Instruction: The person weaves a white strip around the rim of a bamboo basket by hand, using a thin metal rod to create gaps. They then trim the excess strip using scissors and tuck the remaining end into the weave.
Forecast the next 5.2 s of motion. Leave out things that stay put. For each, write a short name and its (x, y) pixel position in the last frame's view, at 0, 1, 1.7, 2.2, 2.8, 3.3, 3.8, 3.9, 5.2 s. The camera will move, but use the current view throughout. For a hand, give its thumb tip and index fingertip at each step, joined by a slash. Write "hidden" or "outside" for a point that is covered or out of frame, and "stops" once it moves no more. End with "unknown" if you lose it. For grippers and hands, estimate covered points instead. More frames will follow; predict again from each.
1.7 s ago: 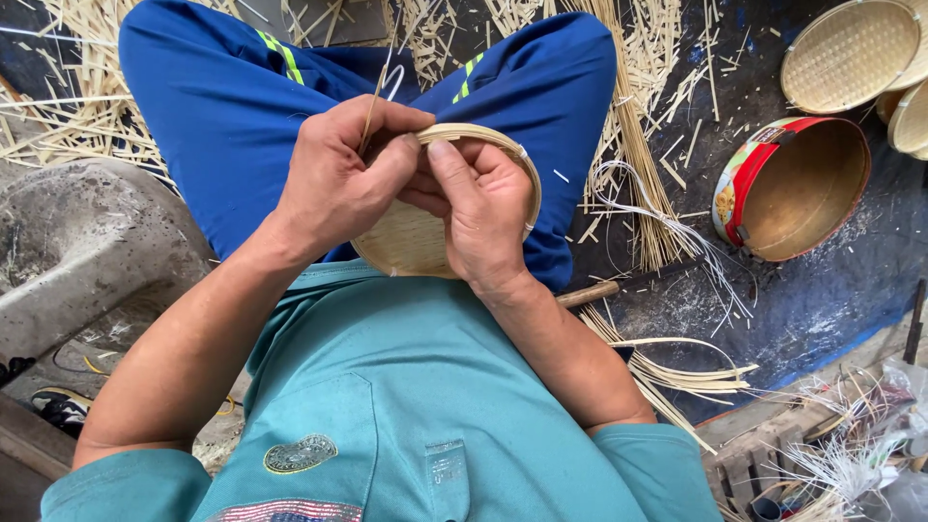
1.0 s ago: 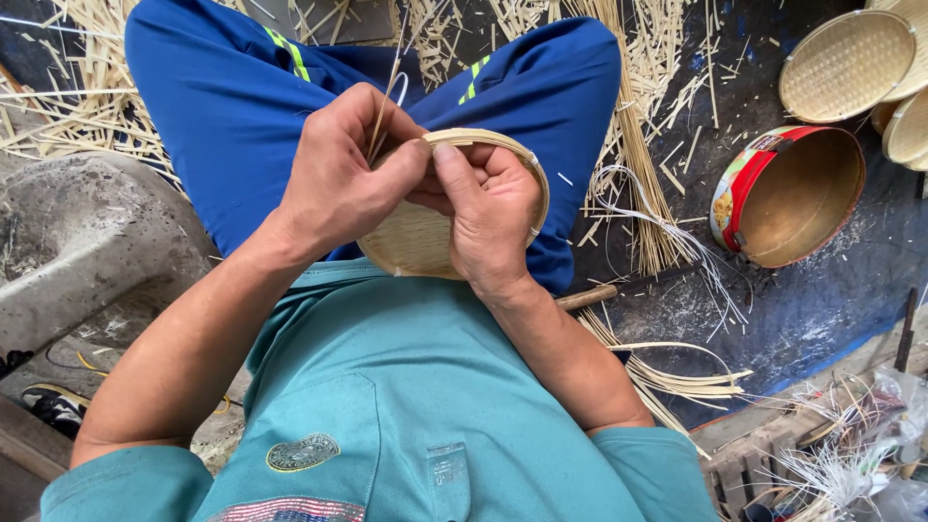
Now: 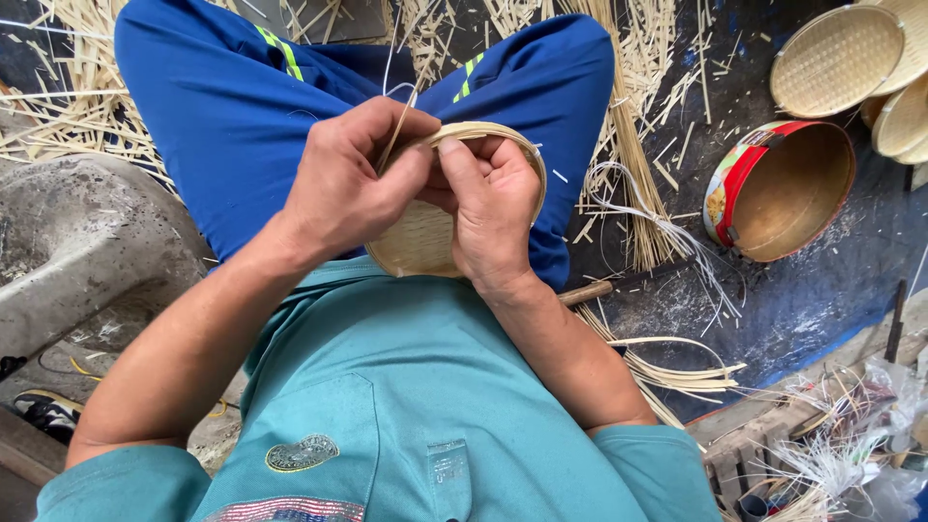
round woven bamboo basket: (450, 202) (420, 207) (428, 214) (419, 215) (423, 213) (423, 213) (418, 215) (419, 214) (410, 215)
thin white binding strip: (400, 87) (379, 60) (388, 72) (386, 73) (389, 73) (414, 101) (407, 102) (409, 101) (424, 122)
left hand: (422, 146)/(428, 128) (374, 113)/(397, 106) (385, 135)/(411, 123) (389, 130)/(407, 124) (391, 125)/(410, 122) (393, 150)/(418, 113) (391, 152)/(413, 123) (393, 152)/(415, 124) (405, 127)/(416, 125)
right hand: (454, 145)/(448, 143) (504, 146)/(493, 140) (474, 114)/(488, 110) (461, 126)/(461, 122) (455, 125)/(449, 127) (451, 117)/(443, 122) (446, 123)/(436, 120) (447, 123)/(437, 121) (434, 125)/(434, 129)

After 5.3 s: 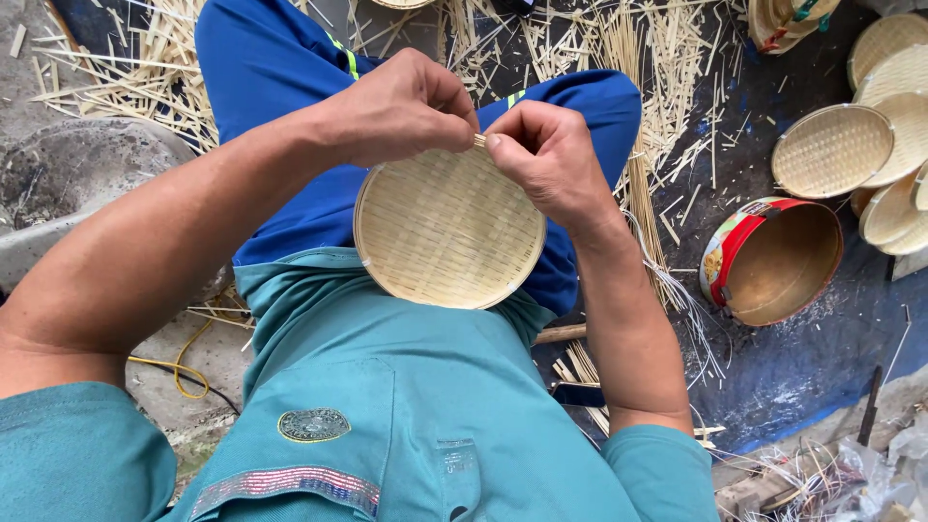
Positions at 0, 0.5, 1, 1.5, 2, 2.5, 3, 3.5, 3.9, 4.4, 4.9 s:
thin white binding strip: (477, 141) (523, 118) (564, 98) (518, 59) (536, 75) outside outside outside (494, 7) (507, 12) (491, 26)
left hand: (461, 140)/(468, 141) (465, 144)/(466, 145) (457, 137)/(460, 137) (444, 136)/(440, 86) (446, 142)/(448, 111) (449, 142)/(450, 144) (446, 143)/(449, 145) (445, 151)/(447, 154) (444, 152)/(443, 155) (449, 148)/(447, 149) (459, 142)/(455, 138)
right hand: (489, 140)/(486, 148) (496, 91)/(481, 85) (632, 45)/(632, 42) (640, 72)/(632, 80) outside (499, 19)/(489, 47) (500, 31)/(494, 55) (486, 39)/(482, 65) (473, 57)/(472, 80) (485, 50)/(481, 74) (466, 73)/(472, 88)

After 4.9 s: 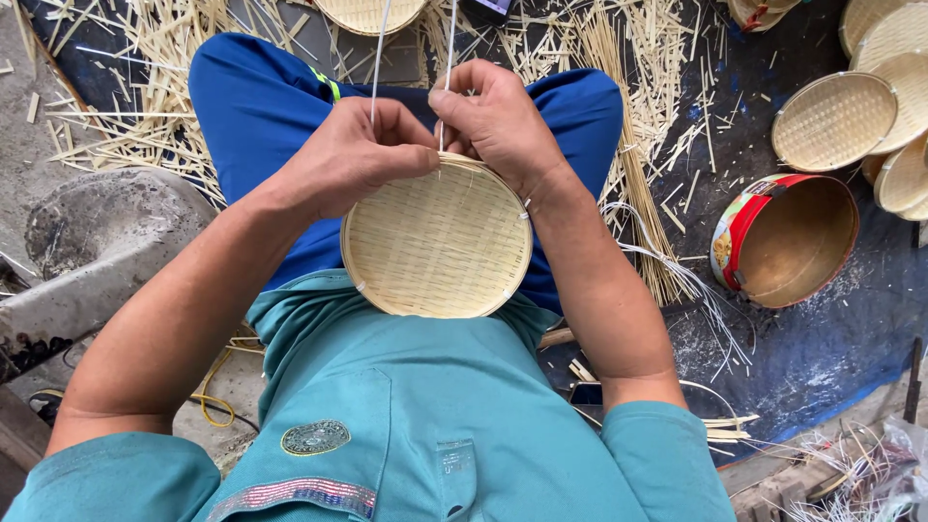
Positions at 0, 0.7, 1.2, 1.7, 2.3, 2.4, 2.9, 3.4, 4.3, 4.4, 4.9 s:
round woven bamboo basket: (436, 238) (435, 236) (434, 236) (438, 243) (440, 243) (438, 241) (388, 181) (404, 190) (428, 214) stops
thin white binding strip: (451, 43) (458, 33) (475, 36) (458, 49) (435, 61) (435, 58) (386, 142) (374, 122) (496, 180) (494, 179) (479, 175)
left hand: (433, 159)/(431, 155) (430, 158)/(436, 148) (430, 159)/(436, 151) (435, 167)/(438, 162) (440, 166)/(443, 161) (438, 164)/(440, 161) (370, 115)/(374, 108) (372, 130)/(373, 119) (422, 171)/(427, 147) (423, 172)/(430, 148) (429, 177)/(436, 151)
right hand: (434, 91)/(442, 105) (448, 62)/(454, 82) (459, 61)/(464, 82) (445, 77)/(452, 97) (434, 120)/(449, 132) (432, 121)/(439, 133) (423, 130)/(440, 140) (452, 227)/(449, 219) (463, 105)/(469, 103) stops

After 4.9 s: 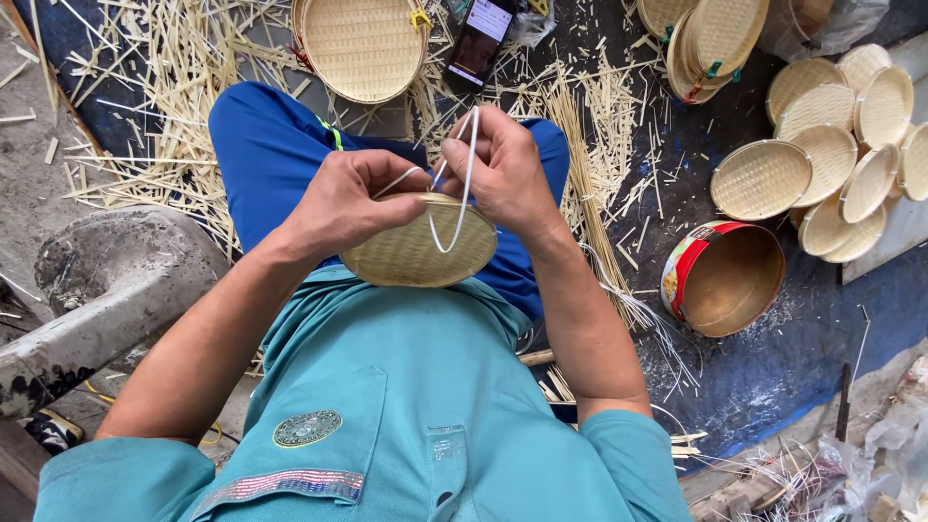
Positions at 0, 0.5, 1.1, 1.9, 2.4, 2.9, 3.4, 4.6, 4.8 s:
round woven bamboo basket: (419, 241) (422, 243) (419, 228) (412, 208) (407, 237) (400, 232) stops
thin white binding strip: (464, 203) (458, 197) (410, 181) (396, 161) (410, 139) (398, 156) (402, 178) (421, 178) (420, 178)
left hand: (418, 204)/(425, 182) (423, 206)/(429, 196) (393, 178)/(394, 170) (385, 152)/(388, 143) (424, 193)/(403, 161) (408, 185)/(396, 133) (405, 175)/(403, 145) (394, 174)/(401, 169) (392, 173)/(398, 169)
right hand: (446, 142)/(452, 141) (442, 155)/(440, 154) (401, 205)/(409, 208) (430, 241)/(427, 233) (418, 119)/(418, 106) (467, 159)/(459, 148) (405, 204)/(420, 202) (418, 173)/(416, 167) (416, 172)/(415, 168)

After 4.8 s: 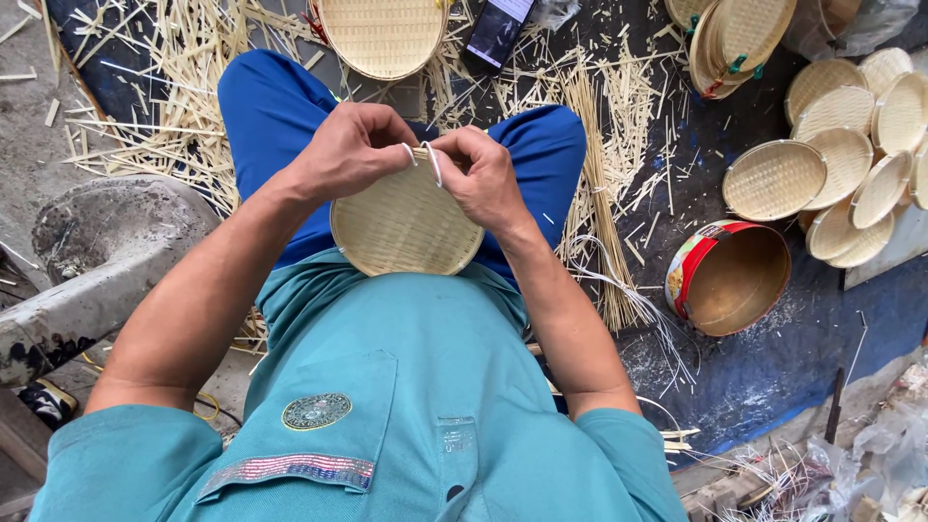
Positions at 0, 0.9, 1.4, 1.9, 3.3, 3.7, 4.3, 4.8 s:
round woven bamboo basket: (407, 212) (404, 212) (408, 215) (416, 217) (404, 219) (403, 219) (445, 237) (439, 238)
thin white binding strip: (434, 162) (429, 163) (429, 143) (429, 145) (409, 173) (405, 177) (453, 159) (484, 176)
left hand: (406, 156)/(412, 151) (405, 150)/(410, 147) (405, 151)/(411, 148) (413, 163)/(422, 154) (400, 159)/(419, 152) (401, 164)/(421, 152) (458, 209)/(438, 149) (447, 244)/(450, 230)
right hand: (430, 156)/(430, 152) (434, 169)/(426, 153) (423, 157)/(430, 147) (426, 128)/(437, 140) (407, 202)/(421, 198) (421, 192)/(419, 182) (463, 180)/(459, 186) (467, 230)/(458, 230)

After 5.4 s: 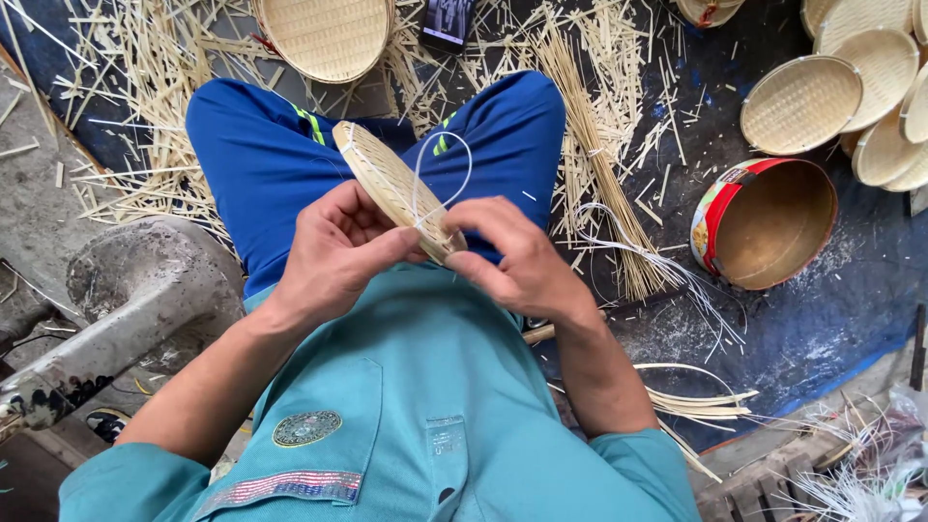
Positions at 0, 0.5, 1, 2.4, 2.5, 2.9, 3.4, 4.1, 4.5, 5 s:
round woven bamboo basket: (399, 193) (364, 167) (402, 187) (422, 186) (425, 185) (442, 186) (420, 200) (430, 208) (451, 224) (447, 225)
thin white binding strip: (439, 152) (545, 256) (454, 183) (461, 190) (461, 189) (429, 90) (414, 107) (394, 128) (426, 147) (421, 145)
grey-handled scissors: hidden hidden hidden hidden hidden hidden hidden (573, 325) (555, 249) (567, 260)
left hand: (406, 231)/(407, 203) (376, 207)/(375, 173) (399, 224)/(404, 198) (417, 207)/(420, 169) (420, 210)/(424, 171) (413, 160)/(403, 132) (391, 142)/(397, 139) (412, 174)/(415, 153) (449, 200)/(452, 155) (447, 196)/(446, 139)
right hand: (455, 252)/(456, 226) (623, 287)/(612, 284) (429, 251)/(430, 224) (457, 239)/(454, 229) (465, 234)/(461, 224) (598, 177)/(612, 162) (519, 309)/(533, 311) (549, 319)/(578, 304) (525, 288)/(577, 244) (537, 302)/(590, 250)

